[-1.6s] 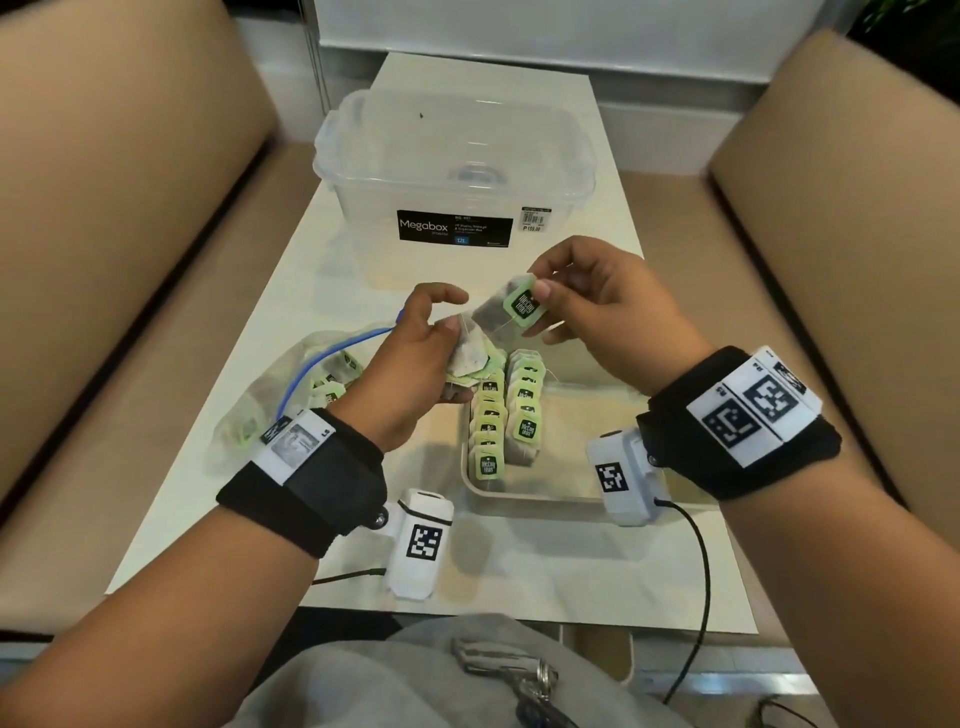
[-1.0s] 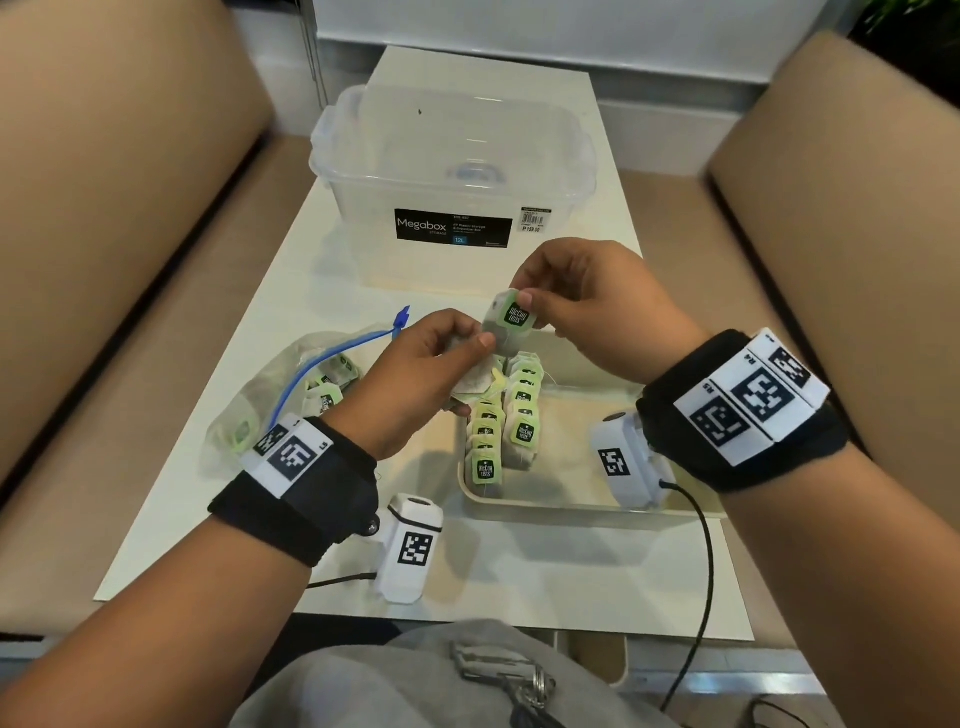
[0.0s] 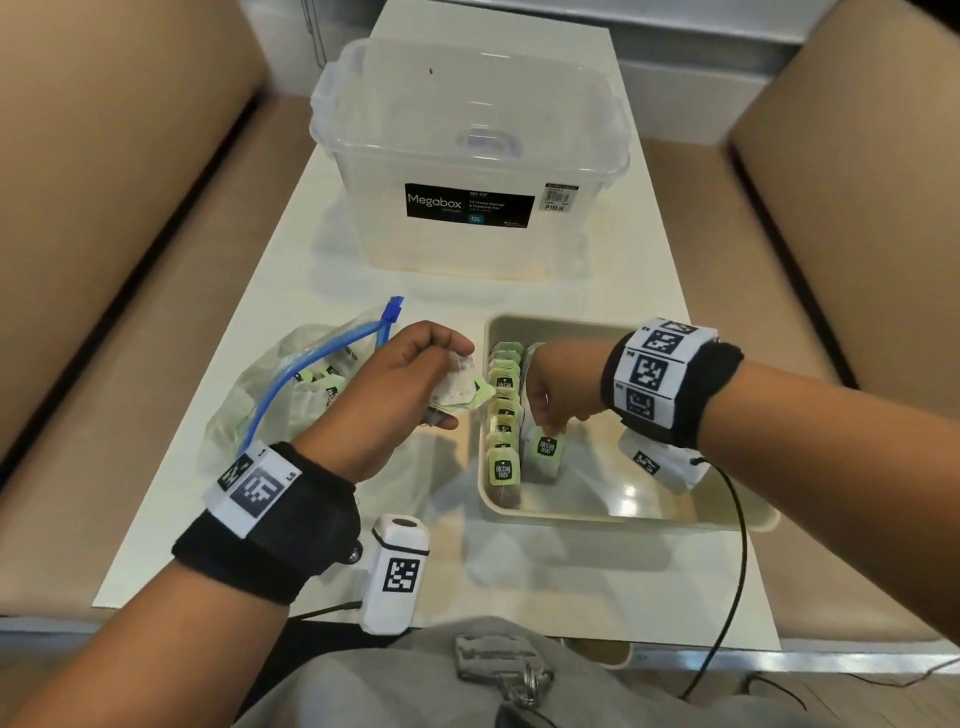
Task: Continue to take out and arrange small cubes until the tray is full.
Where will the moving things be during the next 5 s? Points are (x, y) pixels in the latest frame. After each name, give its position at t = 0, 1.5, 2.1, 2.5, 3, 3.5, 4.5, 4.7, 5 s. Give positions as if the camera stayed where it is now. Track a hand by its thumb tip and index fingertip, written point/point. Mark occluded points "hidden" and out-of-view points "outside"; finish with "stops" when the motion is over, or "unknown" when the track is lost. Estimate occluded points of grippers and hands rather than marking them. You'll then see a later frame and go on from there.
green-tagged tea bag: hidden (534, 329) (549, 478) stops
green-tagged tea bag: hidden (503, 384) (478, 383) (478, 383) (498, 346) (532, 344) (537, 364) stops
bunch of green-tagged tea bags: (458, 386) (477, 381) (454, 390) (452, 392) (473, 362) (469, 376) (474, 367) stops
left hand: (446, 356)/(472, 350) (477, 372)/(492, 332) (451, 369)/(463, 330) (453, 369)/(464, 329) (475, 341)/(477, 302) (470, 349)/(469, 319) (477, 331)/(481, 327) stops
right hand: (550, 429)/(546, 424) (553, 297)/(545, 302) (547, 444)/(546, 455) (543, 418)/(540, 430) (520, 349)/(525, 336) (556, 328)/(562, 326) (563, 364)/(555, 353) (558, 362)/(538, 344) (547, 366)/(526, 356)

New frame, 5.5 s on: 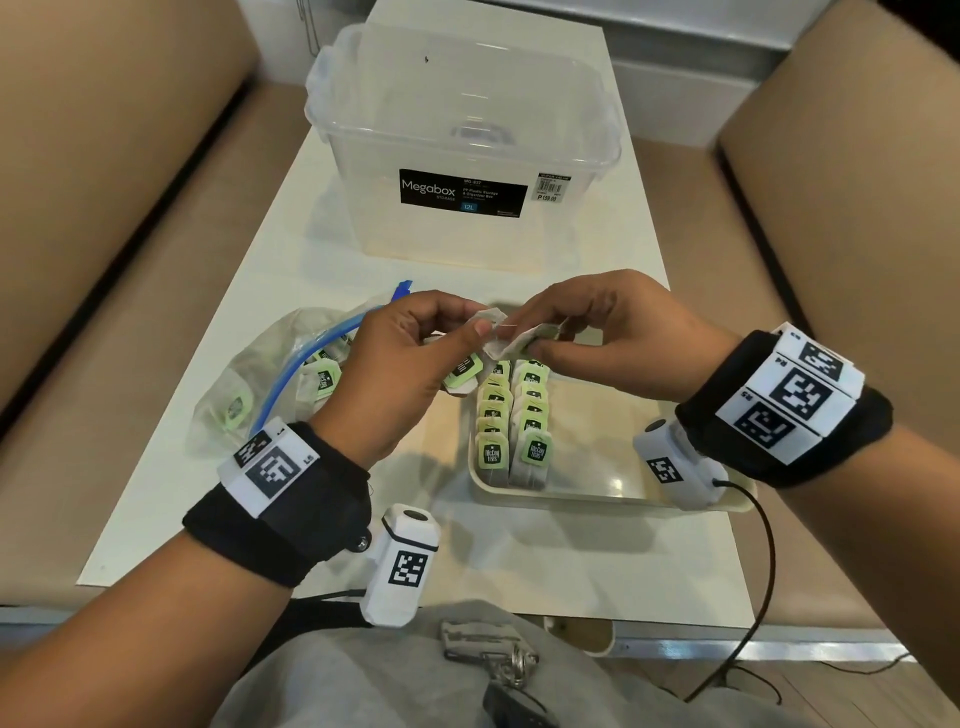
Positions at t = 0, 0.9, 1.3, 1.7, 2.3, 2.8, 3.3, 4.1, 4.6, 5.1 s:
green-tagged tea bag: (523, 339) (533, 452) (532, 462) stops
green-tagged tea bag: hidden hidden hidden (461, 333) (505, 345) (522, 330) (590, 344) (569, 360) (567, 353) (565, 378)
left hand: (484, 319)/(490, 310) (459, 333)/(469, 325) (450, 329)/(460, 320) (459, 335)/(470, 328) (481, 334)/(493, 332) (489, 322)/(506, 324) (473, 323)/(497, 337) (452, 356)/(486, 338) (447, 354)/(480, 338) (469, 355)/(477, 326)
right hand: (536, 346)/(505, 333) (534, 436)/(523, 436) (526, 452)/(531, 436) (514, 392)/(532, 389) (517, 337)/(497, 325) (526, 317)/(511, 312) (598, 326)/(588, 327) (597, 334)/(599, 343) (579, 326)/(591, 299) (561, 316)/(587, 298)

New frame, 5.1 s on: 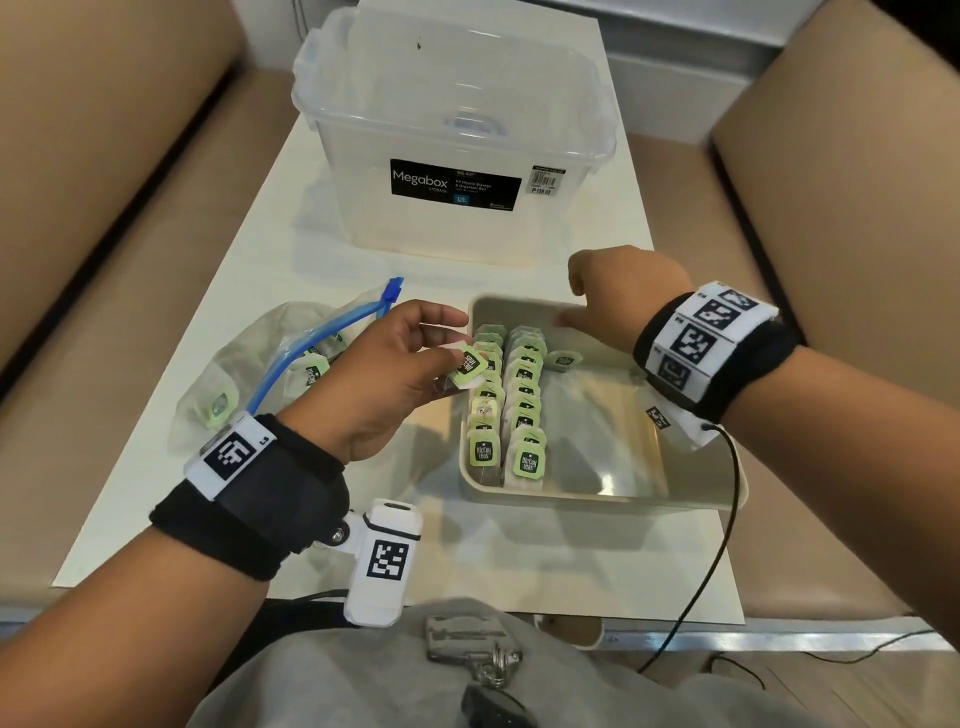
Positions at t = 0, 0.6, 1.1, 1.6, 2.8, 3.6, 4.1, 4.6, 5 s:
green-tagged tea bag: (562, 362) (562, 362) (531, 385) (547, 382) (512, 317) (521, 349) (538, 313) (533, 333) (564, 339)
bunch of green-tagged tea bags: (466, 365) (480, 353) (469, 365) (465, 356) (472, 306) hidden hidden hidden hidden
left hand: (460, 351)/(469, 321) (470, 337)/(458, 326) (464, 351)/(457, 349) (435, 336)/(462, 333) (471, 304)/(468, 313) (475, 329)/(487, 328) (526, 353)/(507, 326) (522, 369)/(504, 346) (493, 358)/(470, 336)
right hand: (555, 312)/(581, 294) (572, 337)/(565, 349) (553, 385)/(569, 377) (572, 374)/(588, 367) (496, 335)/(493, 311) (526, 330)/(519, 317) (534, 303)/(541, 284) (539, 312)/(536, 304) (578, 322)/(574, 315)

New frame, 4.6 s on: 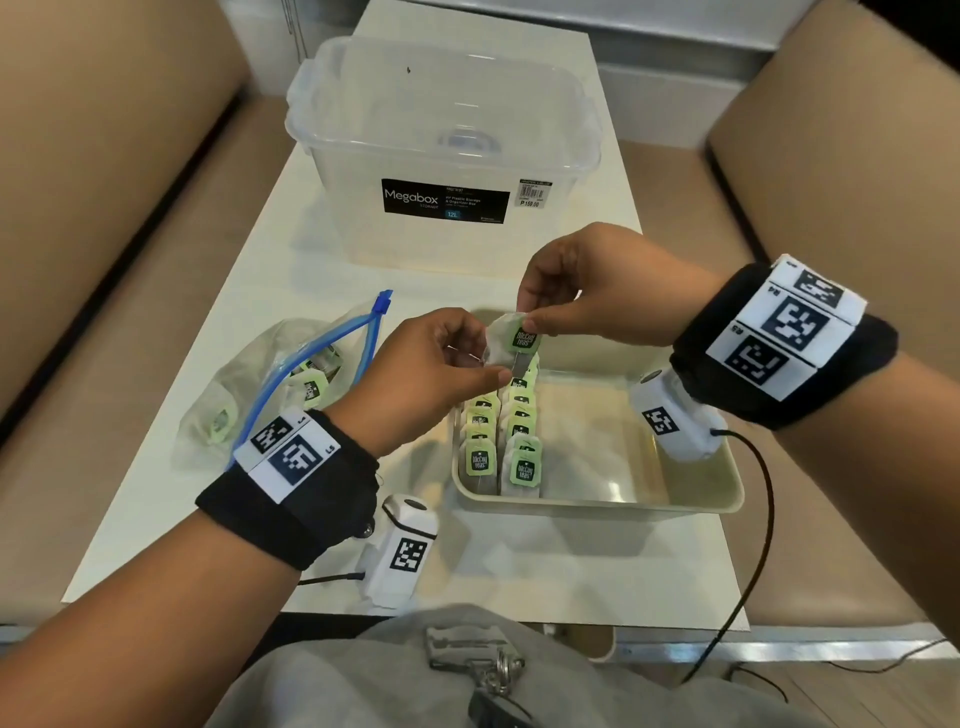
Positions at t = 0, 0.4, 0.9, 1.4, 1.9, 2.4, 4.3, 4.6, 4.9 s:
clear bag with blue zipper: (273, 384) (273, 384) (273, 384) (273, 384) (273, 384) (292, 421) (258, 400) (255, 375) (234, 348)
green-tagged tea bag: (513, 342) (549, 348) (555, 373) (551, 367) (559, 372) stops
left hand: (511, 378)/(492, 356) (484, 368)/(461, 347) (477, 376)/(459, 367) (476, 379)/(459, 368) (477, 370)/(456, 362) (294, 331)/(312, 333) (239, 410)/(258, 326) (240, 401)/(248, 308) (205, 336)/(227, 288)
right hand: (524, 322)/(521, 314) (567, 330)/(563, 324) (573, 348)/(567, 351) (581, 338)/(578, 345) (560, 337)/(582, 325) (375, 365)/(374, 362) (274, 412)/(281, 373) (278, 371)/(286, 359) (274, 339)/(285, 338)

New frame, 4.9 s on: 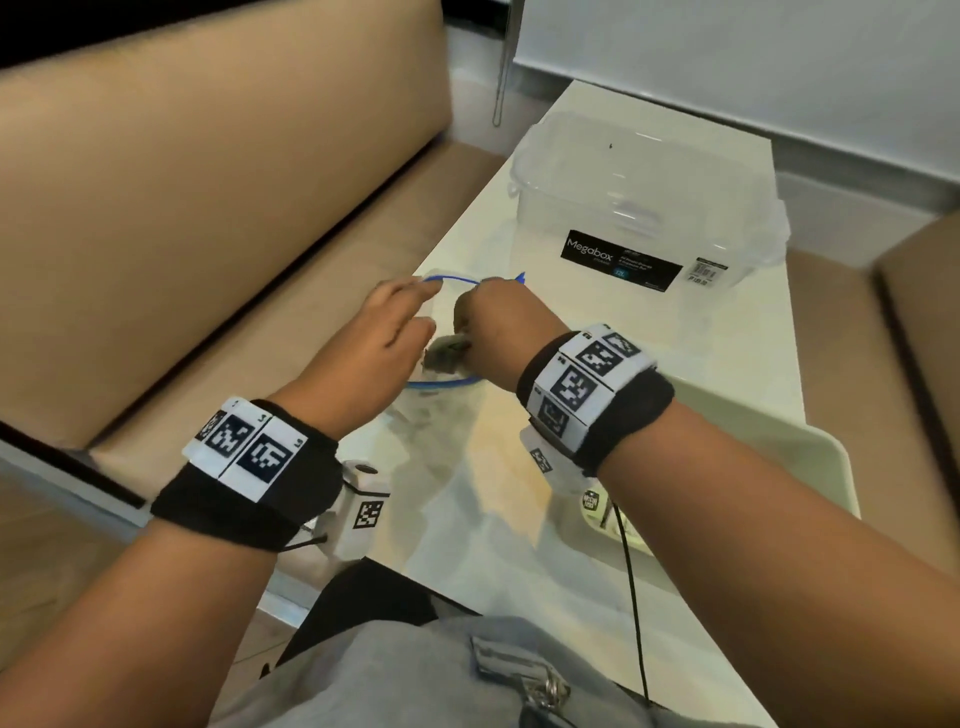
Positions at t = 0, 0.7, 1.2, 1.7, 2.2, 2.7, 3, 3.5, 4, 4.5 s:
clear bag with blue zipper: (442, 333) (458, 362) stops
green-tagged tea bag: hidden hidden hidden (659, 352) (688, 351) (705, 433) (687, 447) (684, 448) (706, 446) (706, 446)
green-tagged tea bag: hidden hidden hidden (642, 336) (632, 348) (598, 365) (599, 373) (597, 375) (615, 377) (639, 355)
green-tagged tea bag: hidden hidden hidden hidden (626, 366) (595, 385) (596, 391) (597, 394) (607, 388) (617, 383)
bunch of green-tagged tea bags: (446, 354) (587, 342) (604, 396) (603, 383) (592, 389) (565, 404) (563, 411) (563, 414) (572, 416) (582, 407)
left hand: (424, 318)/(445, 286) (563, 239)/(598, 284) (648, 322)/(670, 343) (640, 309)/(662, 337) (631, 315)/(636, 343) (602, 338)/(615, 370) (602, 344)/(614, 370) (602, 347)/(613, 372) (619, 347)/(624, 373) (628, 324)/(644, 352)
right hand: (462, 336)/(469, 338) (588, 330)/(590, 307) (609, 369)/(634, 344) (662, 352)/(658, 331) (691, 353)/(699, 338) (718, 407)/(708, 406) (705, 439)/(700, 430) (720, 454)/(711, 431) (649, 378)/(649, 380) (630, 350)/(643, 345)

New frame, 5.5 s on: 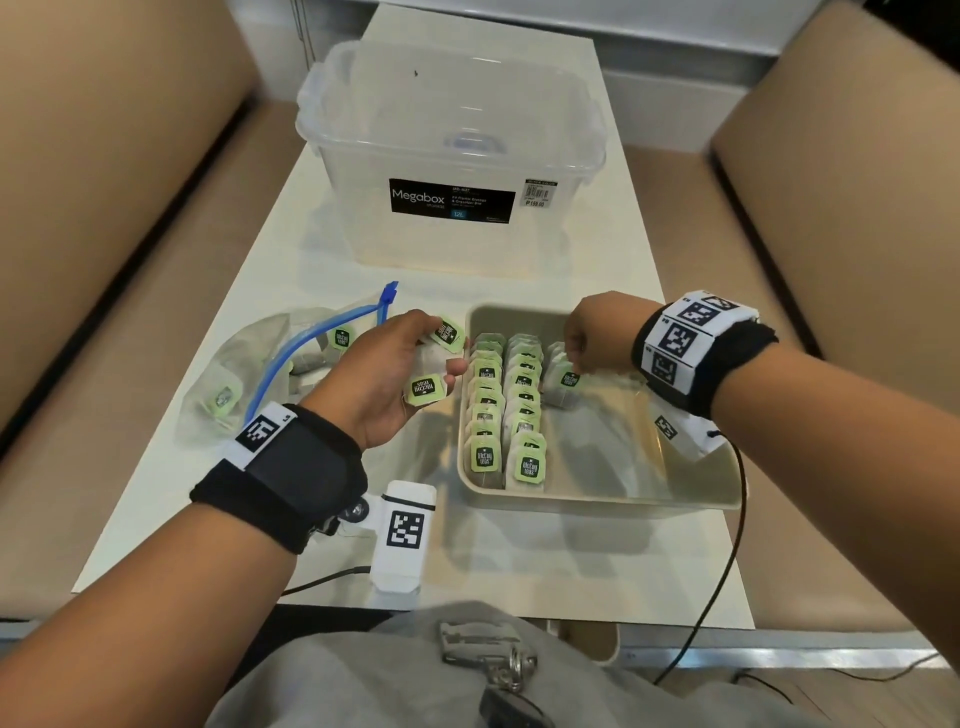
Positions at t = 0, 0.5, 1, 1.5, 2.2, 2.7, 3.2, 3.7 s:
green-tagged tea bag: (444, 335) (480, 318) (471, 311) (480, 307) (562, 395) stops
bunch of green-tagged tea bags: (426, 380) (429, 380) (424, 380) (426, 384) (443, 364) (458, 367) (480, 317) (588, 385)
left hand: (436, 321)/(452, 326) (470, 312)/(465, 311) (459, 283)/(471, 307) (461, 308)/(462, 305) (444, 341)/(445, 300) (459, 336)/(451, 308) (461, 306)/(451, 287) (448, 326)/(457, 319)
right hand: (584, 358)/(579, 362) (491, 299)/(508, 322) (476, 306)/(479, 298) (501, 282)/(485, 278) (572, 371)/(568, 373) (572, 365)/(575, 365) (480, 314)/(500, 327) (582, 376)/(580, 372)

